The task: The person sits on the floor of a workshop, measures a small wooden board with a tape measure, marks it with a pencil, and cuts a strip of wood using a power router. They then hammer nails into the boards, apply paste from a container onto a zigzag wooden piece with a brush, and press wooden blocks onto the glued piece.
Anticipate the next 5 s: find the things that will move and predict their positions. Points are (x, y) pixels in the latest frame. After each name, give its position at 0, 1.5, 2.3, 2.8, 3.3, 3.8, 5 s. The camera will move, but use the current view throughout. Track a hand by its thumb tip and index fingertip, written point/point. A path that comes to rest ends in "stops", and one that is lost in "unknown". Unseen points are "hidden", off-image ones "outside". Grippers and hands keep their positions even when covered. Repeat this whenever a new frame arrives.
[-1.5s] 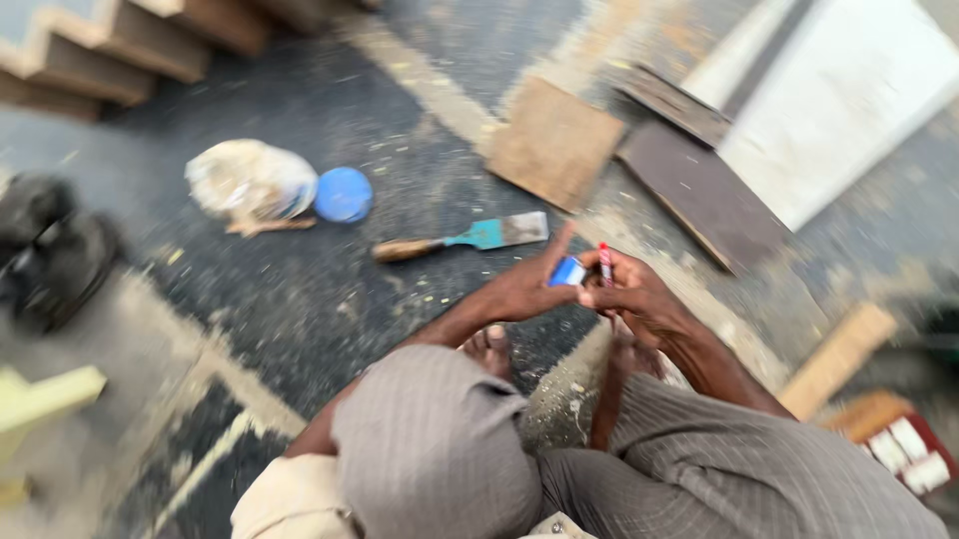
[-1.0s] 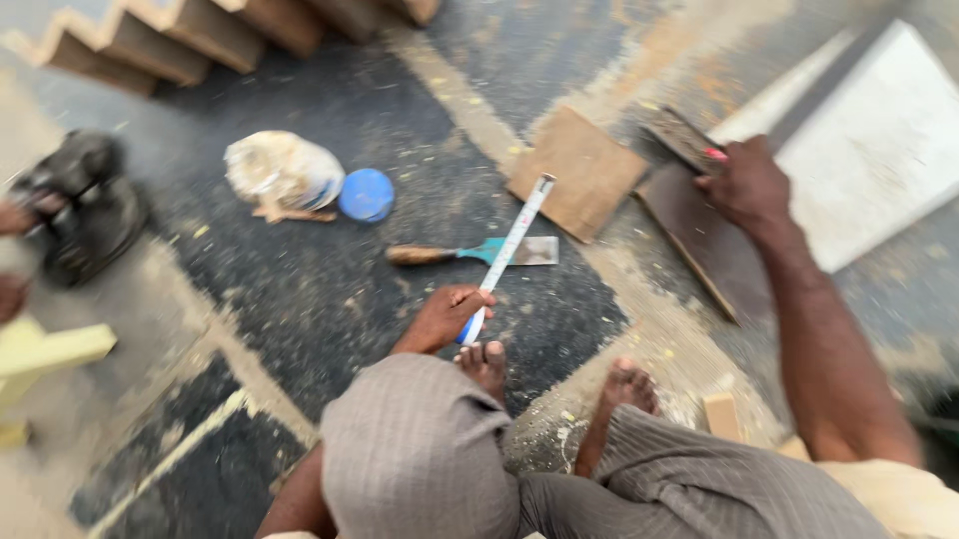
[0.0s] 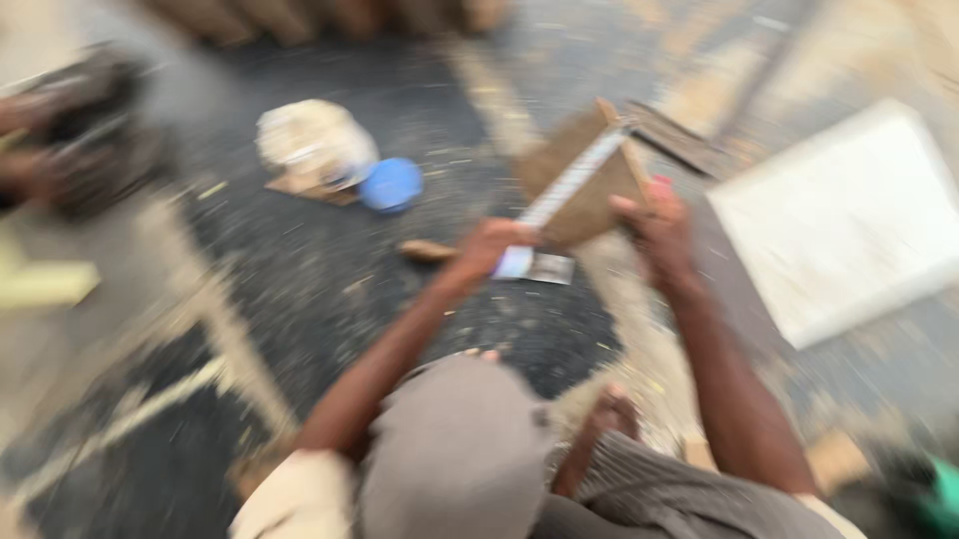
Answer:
blue tape measure: (512, 262) (487, 221) (517, 278) (611, 217) (702, 255) (699, 248) (731, 244)
red and pink pencil: (661, 189) (657, 237) (794, 305) (860, 367) (825, 380) (819, 374) (851, 387)
square brown wooden board: (581, 177) (596, 185) (715, 274) (842, 315) (846, 316) (838, 305) (890, 310)
left hand: (531, 235)/(540, 242) (496, 177)/(509, 191) (538, 248)/(543, 260) (660, 214)/(633, 220) (751, 273)/(730, 264) (744, 266)/(729, 259) (750, 263)/(745, 259)
right hand: (625, 208)/(630, 193) (653, 207)/(645, 189) (776, 288)/(767, 279) (865, 327)/(844, 340) (817, 344)/(821, 338) (807, 337)/(810, 334) (847, 352)/(840, 341)

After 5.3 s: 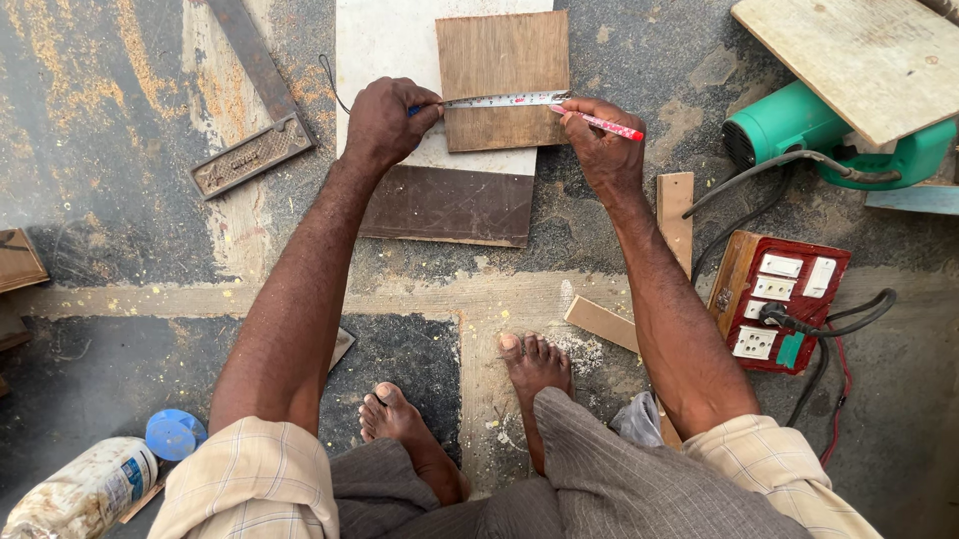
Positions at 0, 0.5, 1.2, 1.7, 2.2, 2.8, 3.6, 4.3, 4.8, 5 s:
blue tape measure: (411, 112) (413, 112) (406, 87) (410, 55) (412, 45) (414, 50) hidden (247, 322) stops
red and pink pencil: (601, 123) (602, 120) (627, 115) (614, 37) (608, 29) (609, 25) (666, 178) (667, 356) (581, 150) (573, 116)
square brown wooden board: (505, 81) (505, 81) (505, 81) (505, 81) (505, 81) (505, 81) (505, 81) (505, 81) (504, 12) outside
long light wooden strip: (674, 255) (674, 255) (674, 255) (674, 255) (674, 255) (674, 255) (674, 255) (665, 306) (575, 123) (564, 83)
left hand: (443, 106)/(440, 104) (444, 108)/(439, 105) (444, 55)/(438, 52) (450, 30)/(443, 29) stops
right hand: (559, 104)/(556, 92) (560, 103)/(557, 96) (589, 95)/(587, 81) (567, 20)/(559, 18) (559, 6)/(551, 2) (555, 1)/outside (628, 199)/(631, 190) (651, 369)/(679, 349) (545, 162)/(579, 144) (536, 130)/(579, 104)

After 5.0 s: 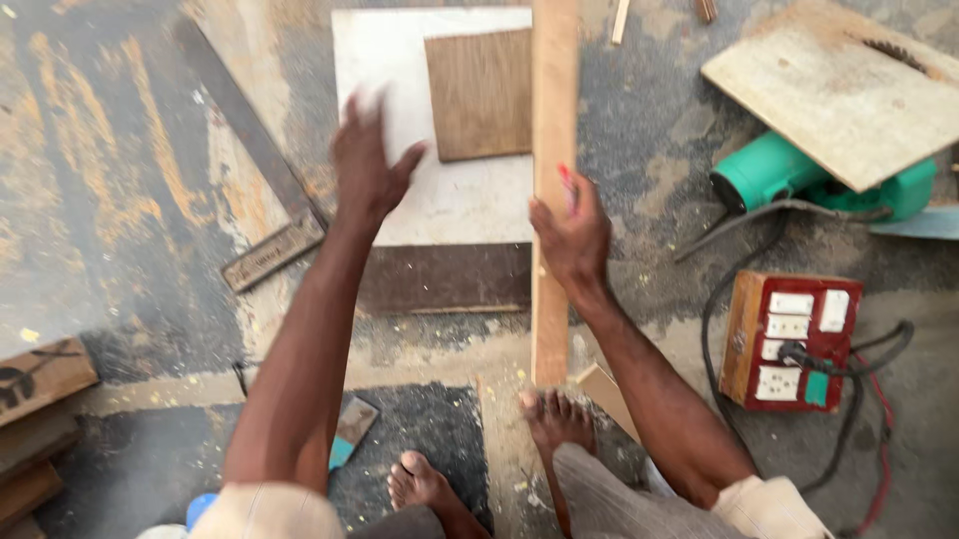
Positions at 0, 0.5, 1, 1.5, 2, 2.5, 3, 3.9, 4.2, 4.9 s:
red and pink pencil: (568, 186) (549, 170) (514, 161) (567, 141) (544, 178) (541, 180) (542, 178) (577, 299) stops
square brown wooden board: (487, 94) (487, 94) (499, 79) (492, 75) (486, 95) stops
long light wooden strip: (553, 172) (588, 126) (534, 90) (540, 88) (527, 102) (525, 109) (523, 120) (516, 115) stops
green power saw with wooden base plate: (821, 157) (821, 157) (821, 157) (821, 157) (821, 157) (821, 157) (821, 157) (813, 156) (729, 119) (642, 174)
left hand: (439, 155)/(388, 93) (409, 206)/(347, 172) (500, 85)/(465, 35) (507, 74)/(492, 24) (504, 98)/(488, 54) (504, 99)/(489, 54) (503, 89)/(490, 58) (513, 78)/(501, 49) (512, 82)/(503, 54) (513, 88)/(502, 57)
right hand: (534, 204)/(572, 174) (523, 173)/(559, 136) (493, 169)/(529, 136) (530, 137)/(571, 108) (518, 162)/(525, 167) (519, 155)/(526, 178) (517, 153)/(525, 181) (913, 181)/(875, 160) (795, 175)/(821, 133) (629, 250)/(669, 201)

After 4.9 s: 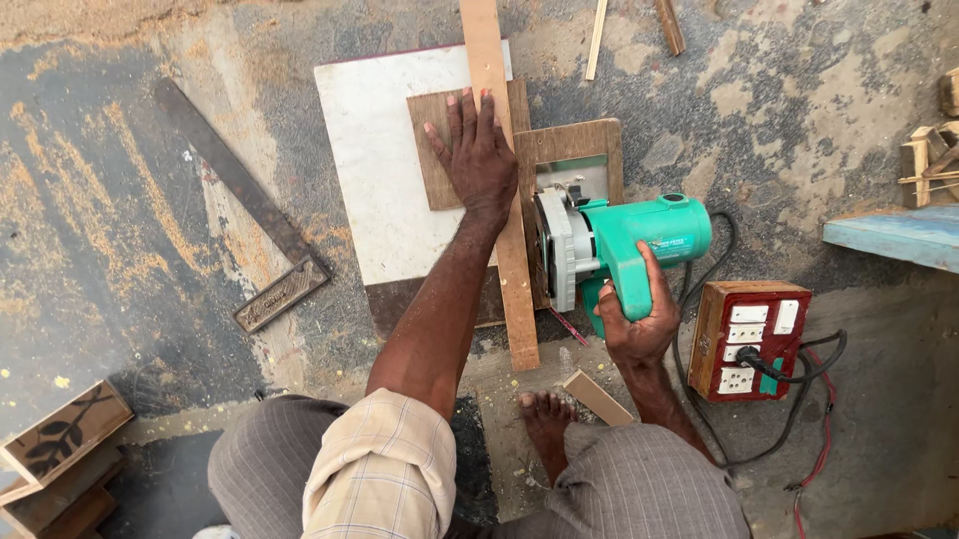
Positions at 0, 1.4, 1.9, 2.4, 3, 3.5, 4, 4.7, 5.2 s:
blue tape measure: (310, 427) (310, 427) (310, 427) (310, 427) (310, 427) (310, 427) (310, 427) (310, 427) (352, 393)
square brown wooden board: (470, 145) (470, 145) (470, 145) (476, 145) (485, 179) (513, 182) (488, 261) (468, 204) (464, 222)
long light wooden strip: (501, 172) (501, 172) (480, 169) (396, 214) stops
green power saw with wooden base plate: (614, 243) (631, 37) (773, 142) (794, 145) (796, 179) hidden hidden hidden hidden
left hand: (496, 121)/(484, 90) (497, 119)/(486, 87) (489, 120)/(444, 78) (537, 158)/(459, 105) (496, 217)/(468, 174) (553, 227)/(519, 179) (428, 227)/(416, 212) (306, 379)/(284, 364) (345, 369)/(338, 354)
right hand: (606, 289)/(640, 242) (624, 41)/outside (846, 157)/(828, 149) (855, 158)/(794, 153) (507, 241)/(515, 182) (510, 154)/(530, 96) (531, 228)/(531, 194) (518, 196)/(523, 181) (447, 313)/(435, 293)

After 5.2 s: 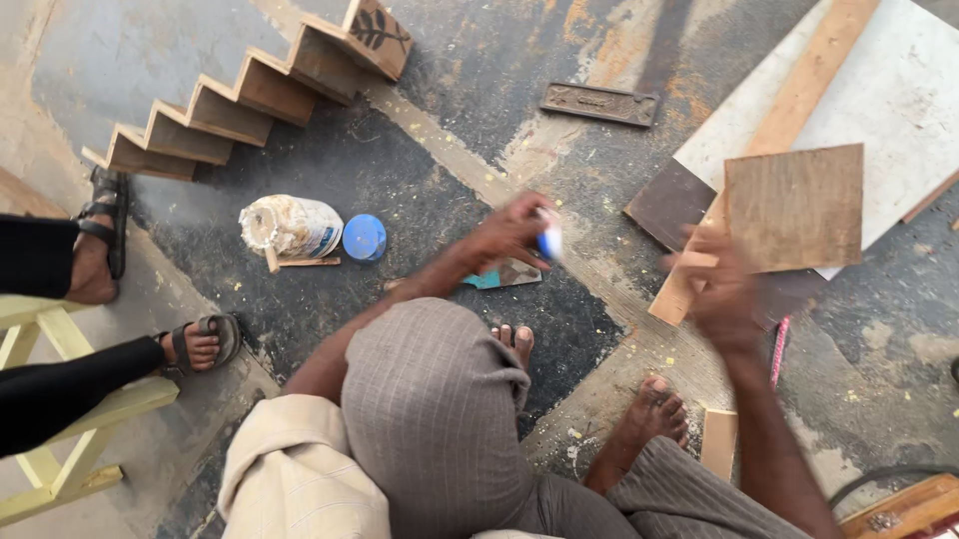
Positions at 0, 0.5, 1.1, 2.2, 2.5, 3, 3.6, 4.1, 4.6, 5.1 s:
blue tape measure: (547, 237) (560, 319) (359, 150) (347, 120) (346, 120) (347, 123) (347, 123) (401, 131) (635, 263) (622, 274)
red and pink pencil: (779, 352) (779, 352) (779, 352) (779, 352) (779, 352) (779, 352) (779, 352) (779, 362) (831, 368) (860, 293)
square brown wooden board: (794, 208) (794, 208) (794, 208) (794, 208) (794, 208) (794, 208) (794, 208) (794, 208) (794, 208) (779, 229)
left hand: (544, 223)/(544, 212) (510, 196)/(517, 194) (361, 105)/(366, 99) (338, 68)/(340, 38) (339, 71)/(340, 44) (339, 71)/(337, 50) (338, 74)/(339, 52) (419, 86)/(424, 87) (665, 254)/(661, 257) (648, 272)/(641, 271)
right hand: (694, 259)/(696, 237) (557, 287)/(548, 294) (582, 327)/(577, 324) (639, 380)/(630, 373) (638, 380)/(629, 374) (638, 380)/(629, 374) (639, 381)/(630, 374) (727, 380)/(725, 384) (802, 361)/(806, 366) (807, 275)/(824, 280)

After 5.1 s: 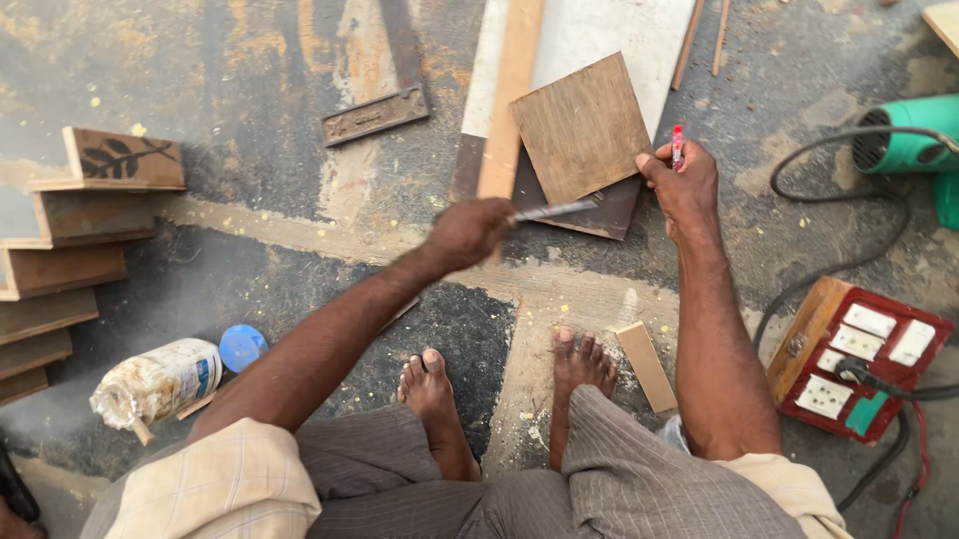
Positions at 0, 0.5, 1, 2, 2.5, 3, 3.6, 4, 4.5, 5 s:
blue tape measure: (482, 240) (547, 199) (511, 206) stops
red and pink pencil: (677, 148) (687, 181) (681, 183) (677, 206) (646, 207) (632, 211) (620, 193) stops
square brown wooden board: (583, 129) (605, 130) stops
left hand: (510, 222)/(507, 223) (576, 166)/(569, 167) (536, 174)/(537, 173) (532, 172)/(538, 164) stops
right hand: (636, 153)/(653, 149) (642, 167)/(658, 160) (640, 170)/(655, 163) (656, 189)/(649, 196) (609, 195)/(608, 188) (601, 195)/(601, 185) (582, 176)/(583, 170) stops

